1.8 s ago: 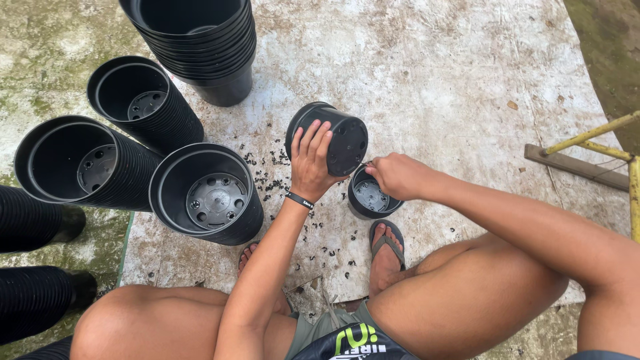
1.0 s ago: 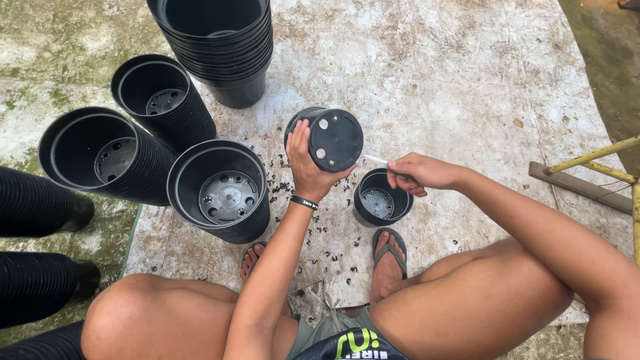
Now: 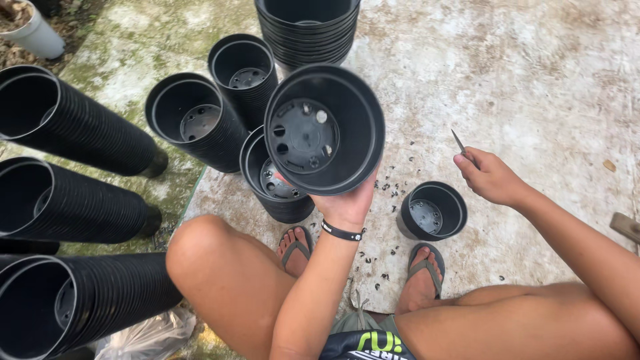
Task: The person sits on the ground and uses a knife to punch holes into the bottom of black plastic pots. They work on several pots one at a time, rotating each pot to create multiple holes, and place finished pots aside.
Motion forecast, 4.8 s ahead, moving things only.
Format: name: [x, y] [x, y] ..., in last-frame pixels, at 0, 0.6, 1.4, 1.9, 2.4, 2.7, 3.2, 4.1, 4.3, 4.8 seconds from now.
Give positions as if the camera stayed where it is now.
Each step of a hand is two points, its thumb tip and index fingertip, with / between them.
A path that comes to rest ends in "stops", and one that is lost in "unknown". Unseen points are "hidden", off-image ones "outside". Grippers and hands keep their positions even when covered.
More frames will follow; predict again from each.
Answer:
black plastic pot: [322, 130] [277, 158] [294, 164] stops
black plastic pot: [433, 211] [433, 211] [433, 211] [433, 211] [439, 216] [439, 219] [438, 220] [438, 220] [440, 218] [452, 201]
small knife: [464, 151] [455, 158] [460, 176] [462, 185] hidden hidden hidden hidden hidden [480, 163]
left hand: [277, 173]/[331, 120] [265, 208]/[323, 136] [442, 243]/[437, 241] [442, 245]/[436, 243] [446, 243]/[441, 242] [445, 247]/[436, 245] [444, 249]/[433, 247] [447, 249]/[438, 248] [447, 248]/[435, 247] [406, 160]/[406, 159]
right hand: [456, 157]/[468, 174] [448, 166]/[461, 181] [467, 190]/[467, 191] [469, 195]/[471, 191] [450, 197]/[450, 189] [448, 193]/[447, 189] [449, 200]/[449, 194] [450, 201]/[449, 195] [450, 200]/[449, 193] [480, 181]/[483, 177]

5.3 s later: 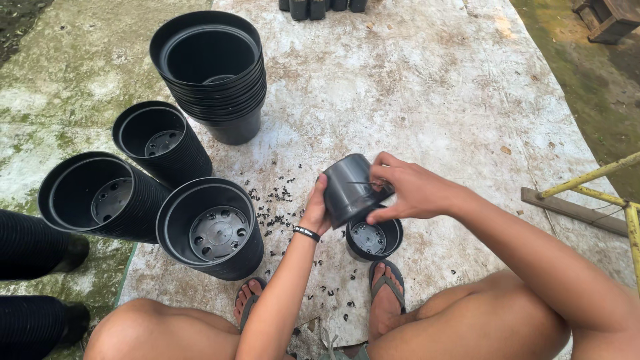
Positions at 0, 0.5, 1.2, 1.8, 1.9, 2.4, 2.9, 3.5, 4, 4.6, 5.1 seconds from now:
black plastic pot: [355, 189] [354, 187] [361, 203] [341, 198] [338, 195] [340, 197] [338, 191] [337, 187] stops
small knife: [372, 183] [385, 173] [368, 187] [366, 190] [364, 190] [366, 187] [362, 198] [356, 193] [353, 195] [356, 196] [376, 177]
left hand: [322, 175]/[338, 170] [365, 217]/[332, 154] [375, 235]/[360, 170] [355, 231]/[358, 178] [351, 230]/[359, 178] [356, 227]/[350, 175] [351, 222]/[347, 175] [354, 220]/[347, 175] [352, 220]/[344, 175] [355, 212]/[338, 177] [352, 211]/[310, 165]
right hand: [368, 221]/[374, 188] [386, 181]/[391, 176] [372, 192]/[383, 184] [367, 191]/[383, 203] [366, 190]/[384, 209] [371, 195]/[374, 187] [362, 200]/[375, 211] [355, 195]/[368, 207] [366, 203]/[370, 199] [357, 193]/[364, 211] [378, 180]/[384, 183]

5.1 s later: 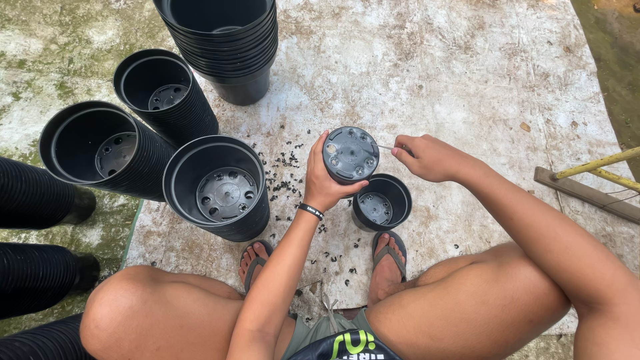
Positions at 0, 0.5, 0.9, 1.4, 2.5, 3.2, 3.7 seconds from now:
left hand: [366, 183]/[324, 132] [365, 184]/[325, 131] [366, 185]/[327, 131] [370, 195]/[340, 136] [363, 200]/[361, 140] [362, 194]/[363, 140] [364, 194]/[366, 142]

